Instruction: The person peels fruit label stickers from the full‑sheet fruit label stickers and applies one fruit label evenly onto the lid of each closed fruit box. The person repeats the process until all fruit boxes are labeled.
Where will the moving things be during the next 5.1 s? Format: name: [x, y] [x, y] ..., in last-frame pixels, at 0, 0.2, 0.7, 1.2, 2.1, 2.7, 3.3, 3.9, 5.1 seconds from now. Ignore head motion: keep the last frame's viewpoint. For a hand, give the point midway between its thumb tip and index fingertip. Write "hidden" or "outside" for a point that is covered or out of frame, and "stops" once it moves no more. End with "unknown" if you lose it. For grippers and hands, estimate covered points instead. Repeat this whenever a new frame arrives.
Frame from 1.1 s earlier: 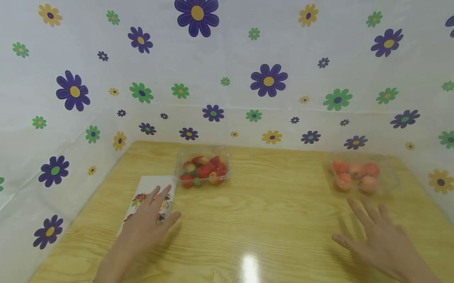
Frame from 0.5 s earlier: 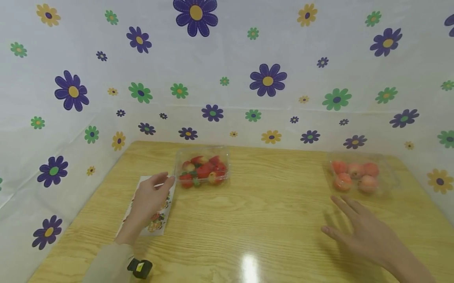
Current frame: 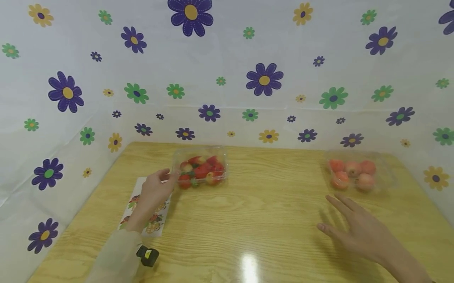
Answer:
clear plastic box of strawberries: [201, 168] [200, 168] [204, 170] [214, 174] [234, 185] [249, 194] [257, 196] [261, 197] [266, 201]
left hand: [171, 168] [172, 168] [175, 170] [184, 174] [203, 185] [218, 193] [219, 190] [224, 190] [228, 193]
right hand: [309, 205] [309, 205] [307, 206] [304, 206] [300, 206] [296, 205] [290, 202] [284, 199] [285, 206]

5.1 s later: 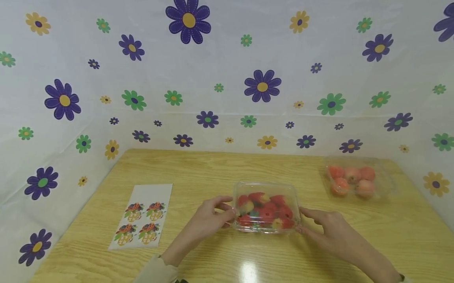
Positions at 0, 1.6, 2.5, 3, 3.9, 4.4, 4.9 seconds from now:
white sheet of fruit stickers: [143, 215] hidden [169, 230] [178, 221] [203, 199] [209, 203] [211, 212]
colorful fruit label sticker: [134, 211] hidden [179, 218] [189, 210] [215, 193] [223, 200] [225, 206]
right hand: [284, 213] [291, 205] [290, 206] [288, 206] [248, 201] [229, 193] [226, 195]

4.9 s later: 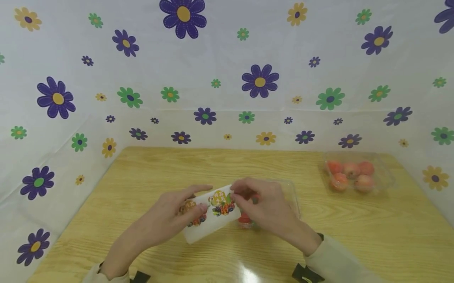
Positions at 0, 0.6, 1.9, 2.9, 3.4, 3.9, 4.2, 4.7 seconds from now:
white sheet of fruit stickers: [209, 210] [209, 216] [209, 216] [207, 217] [205, 215] stops
colorful fruit label sticker: [222, 204] [222, 205] [222, 211] [222, 211] [220, 211] [218, 212] stops
left hand: [204, 196] [207, 200] [208, 204] [203, 202] [200, 202] stops
right hand: [224, 193] [220, 197] [219, 199] [219, 200] [218, 201] [218, 203] stops

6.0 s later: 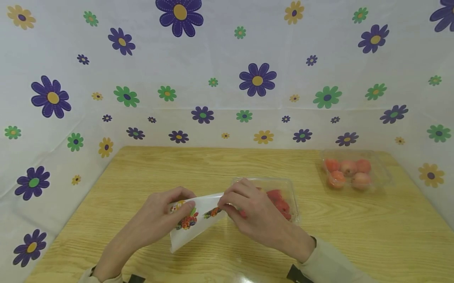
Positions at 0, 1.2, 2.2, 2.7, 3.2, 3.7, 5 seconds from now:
white sheet of fruit stickers: [199, 215] [197, 214] [194, 214] [193, 214] [192, 214] [192, 213] [190, 210]
left hand: [192, 200] [190, 200] [187, 198] [186, 197] stops

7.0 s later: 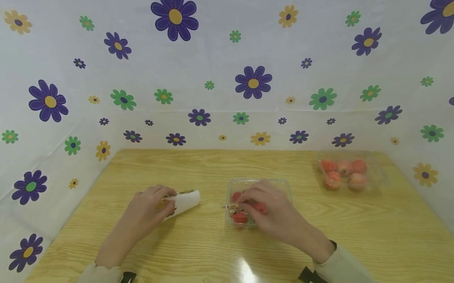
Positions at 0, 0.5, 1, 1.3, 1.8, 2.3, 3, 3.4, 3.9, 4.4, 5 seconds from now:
colorful fruit label sticker: [232, 207] [238, 205] [238, 206] [239, 206] [238, 208] [240, 207] [245, 202] [249, 201] [254, 198] [256, 195] [258, 196]
left hand: [172, 196] [181, 196] [217, 206] [220, 206] [220, 206] [221, 205] [225, 201] [229, 200] [234, 196] [237, 192] [240, 192]
right hand: [232, 202] [237, 201] [239, 202] [239, 203] [239, 203] [241, 200] [251, 201] [254, 200] [259, 197] stops

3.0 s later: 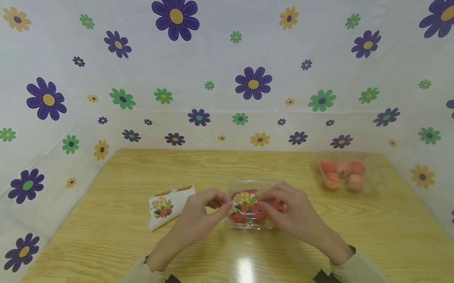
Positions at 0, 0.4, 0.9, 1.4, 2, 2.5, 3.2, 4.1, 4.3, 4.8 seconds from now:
colorful fruit label sticker: [244, 203] [248, 202] [253, 199] [256, 196] [257, 197] [258, 198] stops
left hand: [224, 201] [228, 200] [234, 196] [236, 192] [239, 193] [240, 194] stops
right hand: [250, 201] [253, 201] [258, 197] [260, 195] [261, 195] [261, 196] [259, 196] [259, 195] [260, 196] [253, 196]

